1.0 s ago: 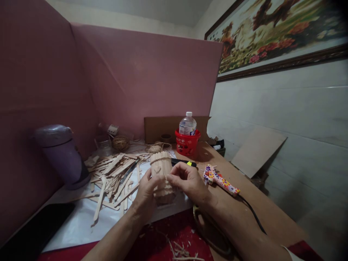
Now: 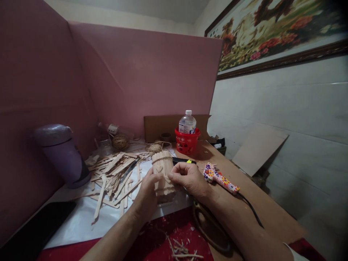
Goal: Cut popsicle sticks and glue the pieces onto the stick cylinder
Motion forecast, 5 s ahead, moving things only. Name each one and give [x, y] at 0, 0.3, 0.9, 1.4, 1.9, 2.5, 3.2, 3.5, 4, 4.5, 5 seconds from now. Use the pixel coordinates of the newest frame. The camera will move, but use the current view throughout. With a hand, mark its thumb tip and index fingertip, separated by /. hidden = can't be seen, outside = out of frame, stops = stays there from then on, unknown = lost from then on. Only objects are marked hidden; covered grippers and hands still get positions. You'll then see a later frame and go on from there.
popsicle stick cylinder: [164, 174] [164, 174] [164, 174] [164, 175] [140, 160] [128, 161] [126, 160] [127, 160] [140, 160] [149, 162] [142, 162]
small wood sliver: [167, 176] [168, 176] [168, 174] [168, 175] [174, 167] [173, 166] [174, 166] [173, 167] [170, 169] [167, 173] [167, 174]
left hand: [166, 174]/[168, 166] [166, 176]/[167, 165] [164, 176]/[167, 165] [164, 176]/[169, 167] [142, 159]/[142, 155] [131, 157]/[129, 157] [129, 158]/[128, 157] [130, 158]/[129, 157] [141, 161]/[141, 158] [146, 162]/[151, 160] [140, 162]/[142, 156]
right hand: [167, 174]/[173, 177] [167, 174]/[174, 177] [169, 172]/[175, 176] [168, 172]/[175, 176] [175, 165]/[178, 170] [174, 164]/[178, 169] [175, 164]/[178, 169] [174, 164]/[177, 170] [171, 168]/[175, 174] [168, 171]/[173, 176] [169, 170]/[173, 176]

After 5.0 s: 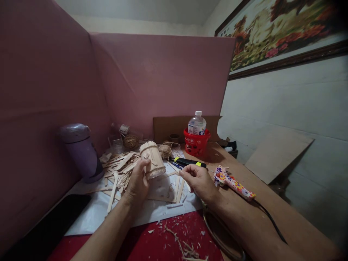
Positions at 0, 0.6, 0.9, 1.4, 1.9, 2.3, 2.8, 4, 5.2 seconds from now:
popsicle stick cylinder: [152, 160] [163, 165] [168, 165] [165, 164] [165, 163] [170, 166] stops
small wood sliver: [177, 173] [178, 171] [175, 175] [175, 176] [173, 181] [175, 177] hidden hidden hidden
left hand: [150, 160]/[152, 155] [165, 165]/[165, 157] [173, 171]/[169, 157] [172, 173]/[165, 156] [168, 172]/[166, 156] [178, 177]/[169, 155] [180, 178]/[164, 154] [177, 175]/[165, 156] [176, 178]/[171, 158]
right hand: [179, 170]/[182, 176] [181, 174]/[180, 178] [178, 175]/[178, 180] [177, 174]/[181, 178] [179, 181]/[179, 186] [180, 177]/[177, 181] [182, 179]/[177, 180] [185, 172]/[182, 174] [182, 175]/[179, 178]

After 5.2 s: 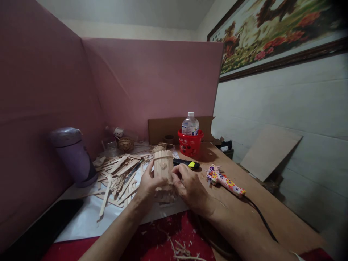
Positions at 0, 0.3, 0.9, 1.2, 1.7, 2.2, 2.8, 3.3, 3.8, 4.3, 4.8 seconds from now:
popsicle stick cylinder: [164, 170] [163, 169] [165, 173] [165, 172] [166, 171] [163, 168] [156, 165] [147, 164] [151, 165] [160, 168] [165, 170]
left hand: [168, 178]/[164, 159] [167, 178]/[164, 159] [167, 180]/[168, 163] [171, 177]/[169, 166] [167, 182]/[170, 163] [168, 179]/[167, 158] [158, 165]/[154, 157] [149, 163]/[148, 165] [152, 165]/[152, 165] [161, 170]/[162, 163] [167, 176]/[166, 161]
right hand: [174, 175]/[171, 179] [171, 176]/[171, 178] [173, 174]/[173, 179] [173, 175]/[173, 179] [175, 176]/[171, 177] [176, 180]/[170, 182] [186, 159]/[188, 165] [195, 153]/[194, 158] [189, 169]/[191, 173] [173, 170]/[170, 171] [173, 172]/[173, 173]

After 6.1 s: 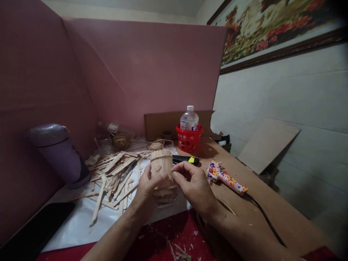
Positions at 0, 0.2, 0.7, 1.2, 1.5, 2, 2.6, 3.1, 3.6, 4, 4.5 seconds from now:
popsicle stick cylinder: [162, 171] [162, 172] [164, 173] [164, 173] [164, 173] [160, 173] [160, 174] [145, 167] [146, 175] [145, 176] [146, 170]
small wood sliver: [170, 173] [169, 174] [169, 177] [168, 176] [171, 171] [166, 177] [166, 178] [179, 160] hidden hidden hidden
left hand: [168, 171]/[164, 163] [167, 171]/[164, 163] [165, 171]/[166, 163] [168, 173]/[166, 163] [167, 172]/[165, 164] [164, 172]/[165, 166] [165, 174]/[164, 164] [150, 165]/[147, 161] [154, 171]/[151, 165] [149, 170]/[147, 161] [154, 172]/[156, 173]
right hand: [174, 173]/[171, 174] [173, 174]/[170, 175] [171, 176]/[169, 179] [171, 176]/[170, 180] [175, 171]/[171, 172] [171, 176]/[166, 181] [171, 177]/[167, 182] [182, 162]/[179, 164] [177, 168]/[176, 173] [177, 196]/[173, 202] [176, 185]/[173, 188]

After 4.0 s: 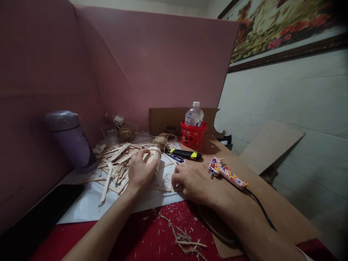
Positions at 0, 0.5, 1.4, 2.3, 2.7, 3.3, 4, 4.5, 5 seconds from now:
popsicle stick cylinder: [152, 162] [162, 160] stops
flat panel of joined sticks: [120, 152] [120, 152] [120, 152] [117, 149] [150, 137] [174, 158] [172, 159] [157, 169] [136, 161]
single popsicle stick: hidden hidden hidden hidden hidden hidden [149, 142] [134, 143] [148, 151]
left hand: [154, 160]/[152, 152] [158, 162]/[160, 163] [113, 157]/[114, 159] [111, 154]/[114, 157] [126, 145]/[131, 147] [164, 156]/[166, 147] [148, 145]/[150, 146] [149, 147]/[146, 156] unknown
right hand: [180, 186]/[176, 190] [179, 175]/[176, 178] [181, 164]/[183, 169] [179, 167]/[180, 172] [179, 152]/[173, 157] [176, 157]/[173, 157] [175, 159]/[174, 163] [172, 161]/[171, 167] [181, 152]/[179, 161]

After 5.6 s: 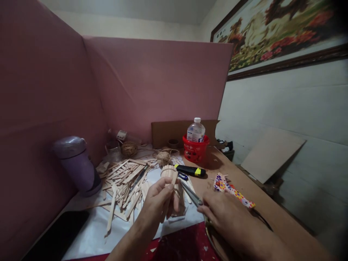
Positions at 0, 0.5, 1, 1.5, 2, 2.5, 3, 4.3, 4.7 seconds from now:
brass-handled scissors: [206, 212] [208, 213] [223, 211] [205, 228] [214, 211] [203, 209] [202, 216] stops
single popsicle stick: [172, 187] [168, 192] [166, 191] [173, 208] [163, 192] [169, 198] [173, 206] [178, 194] [180, 195]
left hand: [174, 182]/[179, 186] [172, 183]/[174, 189] [171, 187]/[172, 190] [176, 184]/[177, 195] [169, 177]/[167, 181] [174, 181]/[181, 184] [182, 187]/[184, 204] [184, 199]/[185, 203] [181, 198]/[183, 210]
right hand: [201, 206]/[206, 213] [220, 223]/[214, 213] [221, 225]/[215, 221] [216, 248]/[194, 233] [223, 223]/[212, 212] [210, 215]/[204, 212] [180, 185]/[178, 190] [181, 189]/[186, 200] [181, 189]/[185, 201]

